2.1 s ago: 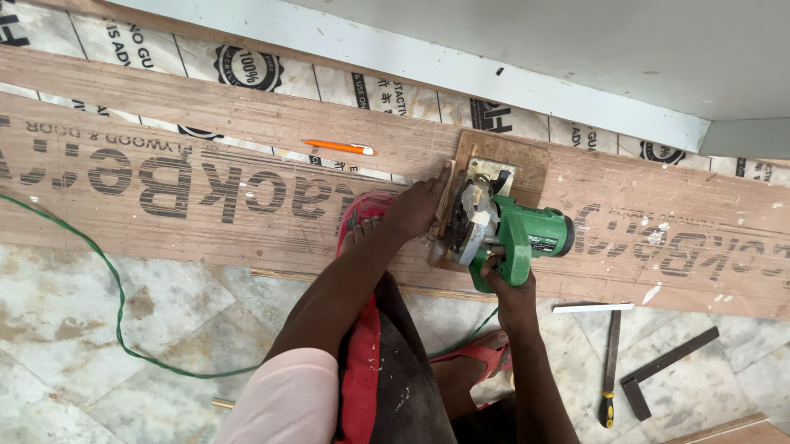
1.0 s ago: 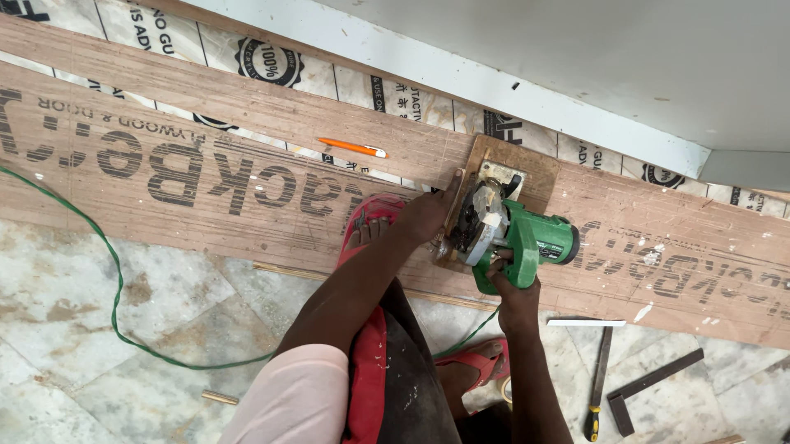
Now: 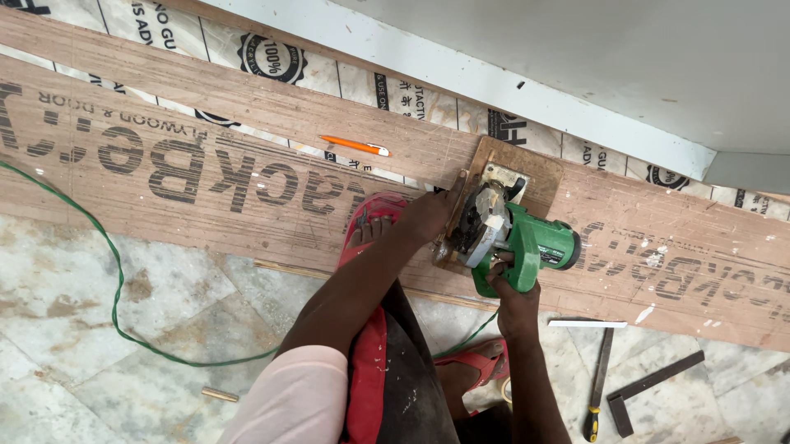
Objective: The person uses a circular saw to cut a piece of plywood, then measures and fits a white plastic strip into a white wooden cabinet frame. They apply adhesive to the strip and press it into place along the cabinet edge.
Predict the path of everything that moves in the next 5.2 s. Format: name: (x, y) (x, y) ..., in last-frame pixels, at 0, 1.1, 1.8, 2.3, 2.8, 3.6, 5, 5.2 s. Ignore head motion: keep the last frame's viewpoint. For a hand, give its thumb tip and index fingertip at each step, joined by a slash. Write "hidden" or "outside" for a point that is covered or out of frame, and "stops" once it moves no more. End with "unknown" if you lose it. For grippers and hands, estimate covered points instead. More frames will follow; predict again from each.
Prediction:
right hand: (493, 280)/(502, 257) (499, 268)/(507, 245) (492, 283)/(499, 260) (490, 279)/(498, 256) (490, 275)/(498, 258) (493, 270)/(500, 253) (489, 283)/(496, 275) (490, 283)/(497, 274)

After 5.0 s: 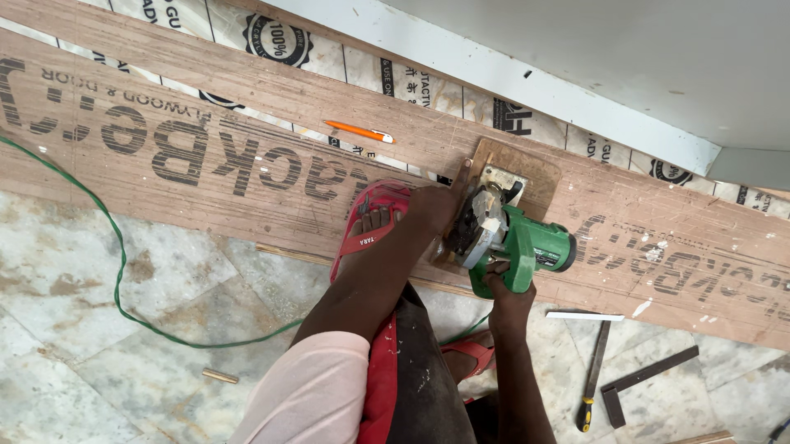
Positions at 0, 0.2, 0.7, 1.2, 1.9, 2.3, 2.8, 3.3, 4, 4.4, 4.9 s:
green circular saw with wooden base: (504, 229) (504, 228) (503, 230) (503, 227) (502, 223) (503, 222) (505, 220) (504, 218) (505, 217) (507, 214) (509, 210)
right hand: (490, 278)/(497, 269) (491, 278)/(499, 268) (489, 278)/(495, 262) (488, 275)/(494, 266) (488, 272)/(495, 262) (489, 271)/(496, 261) (490, 269)/(498, 257) (490, 267)/(499, 256) (492, 265)/(499, 254) (493, 263)/(500, 252) (495, 259)/(502, 248)

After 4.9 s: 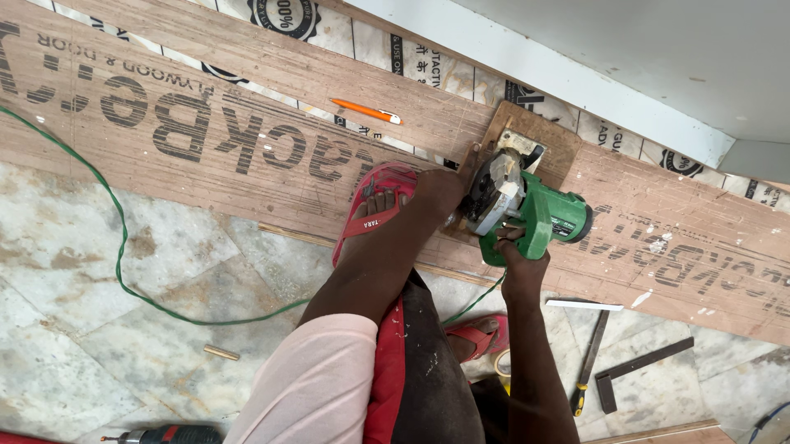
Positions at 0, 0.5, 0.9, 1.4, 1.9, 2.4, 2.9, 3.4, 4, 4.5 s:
green circular saw with wooden base: (520, 196) (523, 197) (540, 236) (601, 271) (563, 264) (536, 282) (509, 308) (505, 331) (640, 325) (679, 284)
small plywood stick: (468, 169) (469, 171) (464, 179) (471, 176) (457, 233) (545, 329) (534, 334) (524, 314) (470, 256) (473, 226)
left hand: (451, 190)/(468, 151) (451, 188)/(470, 149) (447, 197)/(462, 149) (447, 205)/(469, 167) (415, 214)/(444, 213) (505, 323)/(547, 306) (503, 332)/(533, 320) (487, 310)/(511, 299) (445, 258)/(465, 245) (428, 205)/(445, 187)
right hand: (502, 246)/(510, 235) (506, 245)/(515, 224) (558, 280)/(567, 262) (625, 339)/(620, 330) (563, 323)/(560, 320) (514, 315)/(524, 313) (484, 329)/(494, 330) (487, 347)/(495, 341) (629, 346)/(640, 346) (655, 313)/(669, 308)

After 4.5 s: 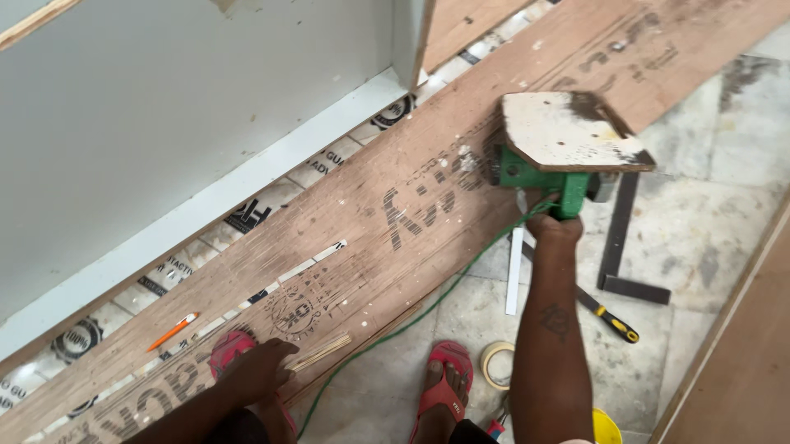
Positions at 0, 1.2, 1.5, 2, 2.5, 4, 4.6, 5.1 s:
green circular saw with wooden base: (565, 148) (616, 194) (631, 205) (682, 203) stops
orange utility knife: (172, 332) (172, 332) (172, 332) (172, 332) (197, 344) (200, 344) (165, 386) outside
long white printed edge strip: (105, 392) (105, 392) (105, 392) (105, 392) (78, 437) (80, 410) outside outside
short white printed strip offcut: (316, 259) (316, 259) (316, 259) (316, 259) (336, 265) (362, 410) (238, 358) (193, 395)
left hand: (290, 375)/(295, 349) (284, 360)/(294, 339) (294, 356)/(302, 335) (281, 338)/(284, 316) (196, 369)/(193, 352) (204, 357)/(204, 343) (194, 369)/(199, 353) outside/(78, 424)
right hand: (566, 192)/(562, 179) (608, 220)/(627, 215) (636, 235)/(651, 228) (535, 246)/(552, 236) (339, 277)/(335, 267) (364, 432)/(357, 415) (260, 354)/(257, 329) (205, 365)/(185, 337)

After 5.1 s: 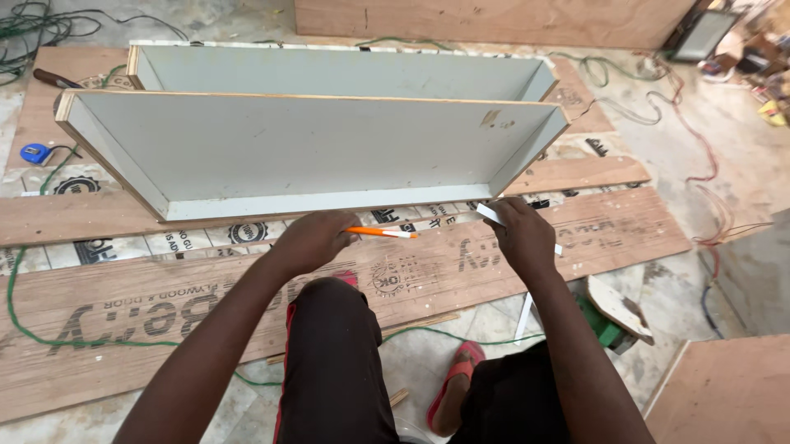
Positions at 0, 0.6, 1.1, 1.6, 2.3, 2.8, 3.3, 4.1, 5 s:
orange utility knife: (374, 232) (315, 247) (361, 208) (441, 229) (400, 175) (365, 81) (361, 105) (312, 209) (262, 221)
long white printed edge strip: (253, 249) (369, 248) (395, 218) (470, 232) (429, 172) (355, 75) (370, 102) (327, 208) (293, 215)
short white printed strip offcut: (506, 222) (568, 236) (577, 262) (546, 255) (504, 217) hidden hidden hidden (466, 221)
white wooden cabinet frame: (315, 150) (315, 150) (315, 150) (315, 150) (315, 150) (315, 150) (354, 153) (341, 246) (295, 262)
left hand: (353, 239)/(354, 229) (293, 252)/(290, 239) (334, 218)/(320, 214) (408, 234)/(404, 222) (371, 183)/(354, 175) (338, 82)/(333, 79) (333, 117)/(326, 112) (277, 228)/(272, 222) (219, 236)/(227, 228)
right hand: (489, 221)/(490, 204) (553, 236)/(558, 224) (621, 227)/(585, 209) (548, 231)/(525, 219) (510, 153)/(505, 142) (464, 105)/(469, 86) (464, 119)/(469, 109) (436, 200)/(440, 190) (404, 216)/(404, 203)

